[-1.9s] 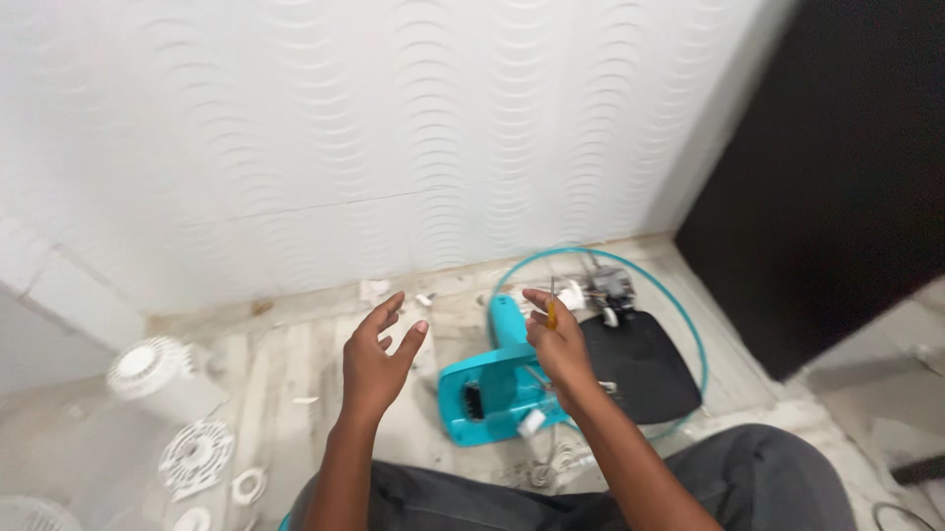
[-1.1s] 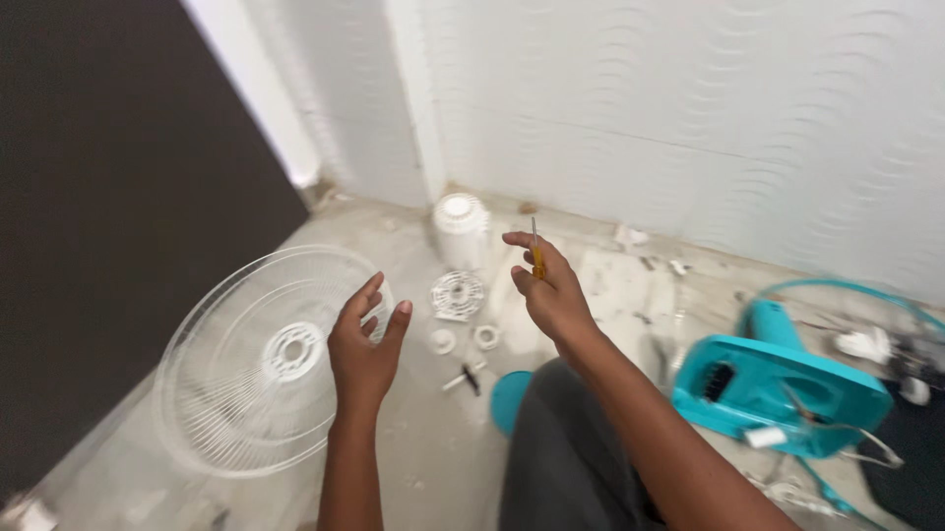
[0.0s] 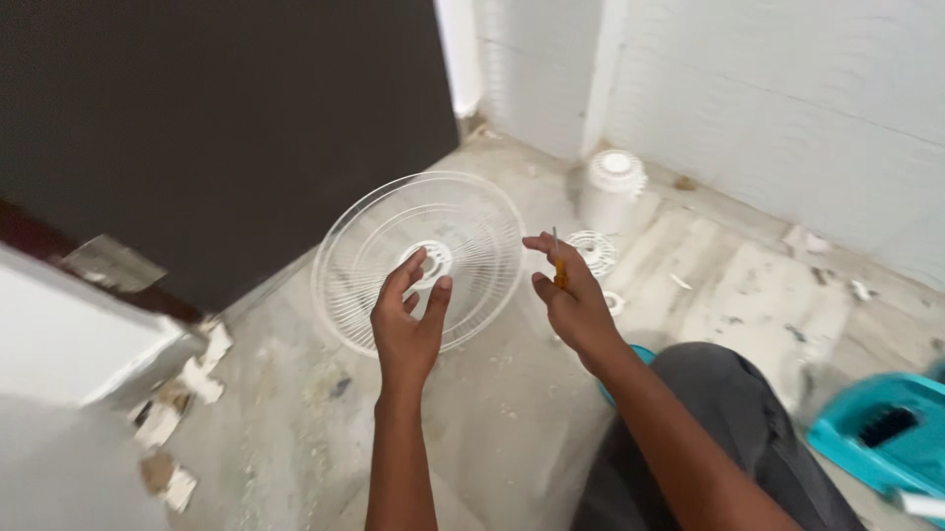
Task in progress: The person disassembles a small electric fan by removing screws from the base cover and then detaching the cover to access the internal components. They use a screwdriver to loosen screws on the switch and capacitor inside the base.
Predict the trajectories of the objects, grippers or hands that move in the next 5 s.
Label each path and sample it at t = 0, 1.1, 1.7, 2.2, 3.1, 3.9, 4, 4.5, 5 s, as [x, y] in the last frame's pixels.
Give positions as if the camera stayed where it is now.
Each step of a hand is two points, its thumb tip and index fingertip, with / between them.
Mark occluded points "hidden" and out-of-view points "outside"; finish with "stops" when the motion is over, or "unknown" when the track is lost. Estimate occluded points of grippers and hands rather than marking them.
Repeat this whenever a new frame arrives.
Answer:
yellow-handled screwdriver: [558, 267] outside outside [891, 493] [891, 506] [899, 501] [899, 498] [886, 488] [924, 495]
teal plastic fan base: [890, 435] [890, 435] [890, 435] [881, 445] [872, 436] [873, 424] [869, 425] [876, 421] [905, 427]
black push-button switch block: [887, 426] [887, 426] [887, 426] [839, 428] [835, 417] [814, 457] [809, 454] [804, 459] [845, 449]
left hand: [449, 278]/[423, 251] outside [916, 424]/[924, 399] [862, 470]/[828, 450] [848, 437]/[816, 423] [804, 445]/[810, 429] [795, 457]/[809, 430] [778, 433]/[784, 438] [820, 454]/[816, 443]
right hand: [535, 279]/[527, 241] outside outside [887, 513]/[886, 486] [875, 520]/[900, 505] [884, 518]/[910, 497] [886, 516]/[902, 504] [865, 501]/[874, 492] [873, 461]/[875, 456]

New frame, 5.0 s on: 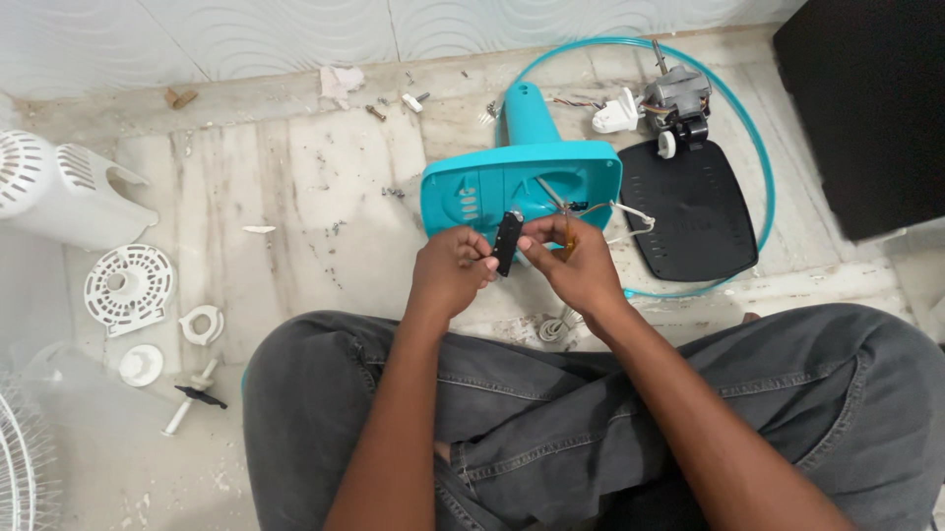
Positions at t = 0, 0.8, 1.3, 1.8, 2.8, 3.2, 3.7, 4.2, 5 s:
yellow-handled screwdriver: [569, 237] [558, 241] [554, 223] [546, 225] [537, 234] [533, 235] [533, 243] [531, 240] [528, 236]
teal plastic fan base: [521, 189] [521, 189] [530, 197] [540, 198] [547, 192] [546, 190] [548, 195] [553, 195] [557, 179]
black push-button switch block: [506, 243] [506, 237] [502, 221] [500, 228] [493, 229] [493, 229] [497, 235] [501, 237] [505, 234]
left hand: [496, 262]/[488, 256] [451, 205]/[415, 177] [444, 202]/[440, 192] [461, 202]/[454, 187] [474, 206]/[462, 198] [471, 203]/[461, 200] [470, 204]/[462, 209] stops
right hand: [521, 243]/[525, 232] [499, 262]/[512, 246] [492, 237]/[512, 228] [488, 240]/[502, 230] [494, 241]/[509, 230] [492, 238]/[502, 220] [497, 247]/[507, 229] [496, 245]/[508, 228] [489, 239]/[513, 222]

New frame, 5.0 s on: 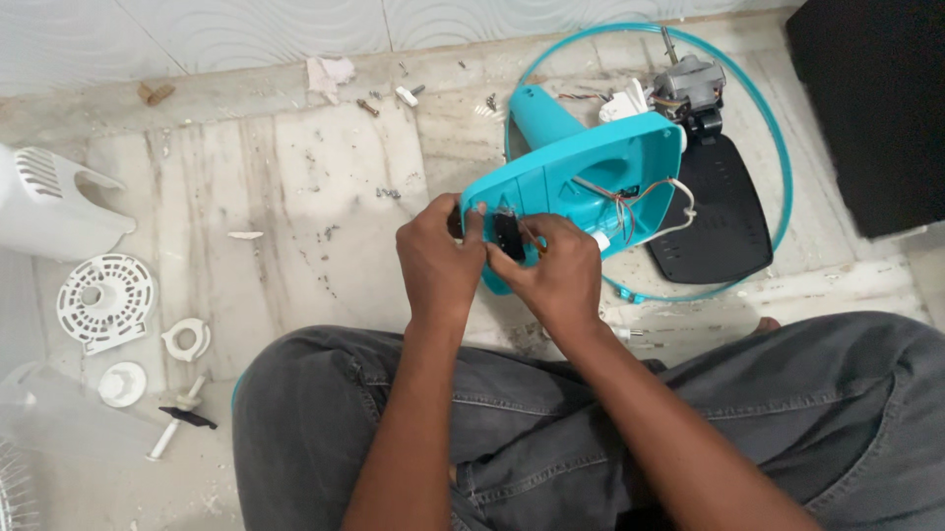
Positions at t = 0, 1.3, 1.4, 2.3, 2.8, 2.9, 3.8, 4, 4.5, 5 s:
yellow-handled screwdriver: [537, 243] [548, 244] [551, 239] [569, 224] [557, 221] [556, 221] [572, 220] [571, 220] stops
black push-button switch block: [508, 235] [499, 236] [501, 233] [515, 235] [511, 229] [510, 229] [524, 222] [521, 224] [516, 229] [511, 225]
left hand: [480, 205]/[473, 212] [472, 206]/[465, 208] [470, 207]/[464, 206] [475, 206]/[465, 208] [479, 205]/[468, 209] [479, 206]/[469, 208] [514, 234]/[489, 197] [515, 223]/[489, 199] [506, 207]/[491, 199] [517, 213]/[483, 191]
right hand: [495, 247]/[521, 229] [494, 271]/[520, 254] [496, 265]/[522, 249] [512, 255]/[530, 250] [504, 248]/[527, 242] [502, 247]/[528, 243] [518, 237]/[543, 231] [514, 236]/[536, 234] [508, 248]/[536, 244] [526, 233]/[529, 226]

